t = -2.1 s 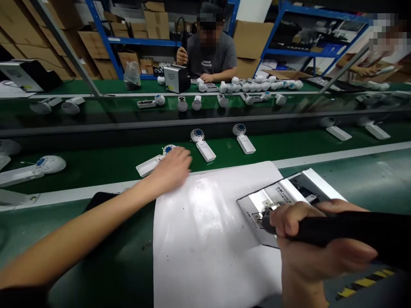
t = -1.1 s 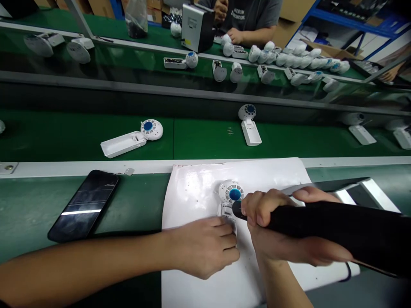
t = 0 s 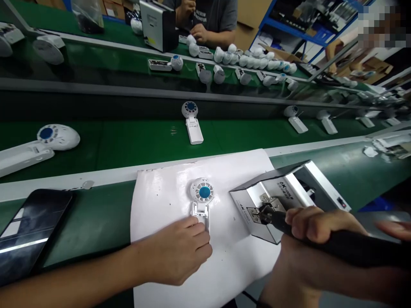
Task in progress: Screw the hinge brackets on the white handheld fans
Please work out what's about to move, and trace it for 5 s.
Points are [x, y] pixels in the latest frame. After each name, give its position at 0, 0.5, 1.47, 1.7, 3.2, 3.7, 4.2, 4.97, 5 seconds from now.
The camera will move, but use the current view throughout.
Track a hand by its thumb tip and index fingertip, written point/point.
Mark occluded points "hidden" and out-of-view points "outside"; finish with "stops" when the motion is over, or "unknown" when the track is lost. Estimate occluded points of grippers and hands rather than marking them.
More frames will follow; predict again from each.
black electric screwdriver: [251, 199] [270, 212] hidden outside [262, 219] [338, 239] [265, 226] [355, 263] [363, 264]
white handheld fan with blue center: [201, 209] [202, 207] [207, 138] [67, 142] stops
white handheld fan with blue center: [192, 122] [192, 122] [192, 122] [141, 123] [197, 216] [200, 219] [202, 219] [174, 156] [171, 148]
left hand: [204, 257]/[197, 258] [205, 259]/[201, 256] [190, 150]/[192, 146] [148, 148]/[148, 139] [212, 272]/[204, 270] [209, 272]/[201, 272] [213, 274]/[204, 269] [172, 193]/[167, 194] [164, 181]/[161, 182]

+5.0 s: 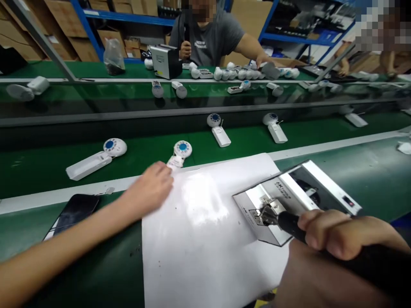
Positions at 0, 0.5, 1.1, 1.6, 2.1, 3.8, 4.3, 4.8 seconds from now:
black electric screwdriver: [344, 252] [351, 261] [277, 233] [231, 204] [228, 206] [248, 200] hidden hidden
white handheld fan with blue center: [177, 159] outside stops
white handheld fan with blue center: [218, 130] [207, 132] [203, 214] [204, 215] [205, 216] [204, 215] [154, 162] [74, 158]
white handheld fan with blue center: [274, 128] [274, 128] [274, 128] [274, 128] [274, 128] [274, 128] [274, 128] [174, 140]
left hand: [171, 188]/[169, 190] [210, 153]/[211, 147] [214, 271]/[211, 263] [214, 271]/[212, 268] [215, 272]/[214, 268] [212, 270]/[207, 268] [160, 196]/[158, 194] [180, 158]/[180, 152]
right hand: outside/[331, 256] outside/[343, 222] [320, 244]/[290, 206] [236, 220]/[224, 188] [244, 224]/[225, 188] [247, 204]/[237, 191] unknown

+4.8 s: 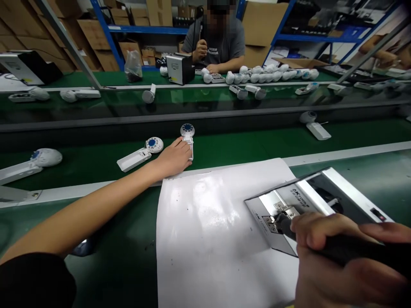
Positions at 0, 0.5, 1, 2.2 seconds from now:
black electric screwdriver: hidden hidden [254, 225] [349, 241]
white handheld fan with blue center: [187, 142] [218, 221] stops
left hand: [190, 159]/[190, 154] [227, 276]/[221, 270] [228, 274]/[223, 269] [226, 278]/[218, 274]

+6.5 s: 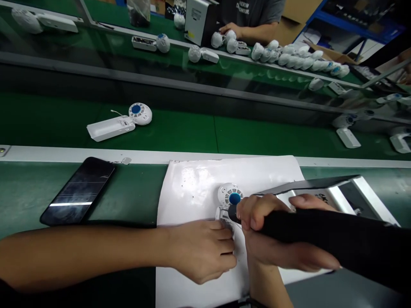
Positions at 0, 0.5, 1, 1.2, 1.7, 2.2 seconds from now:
black electric screwdriver: [318, 233] [316, 229] outside [384, 285] [354, 237] [347, 240]
right hand: [346, 274]/[293, 202] [274, 245]/[259, 192] outside unknown

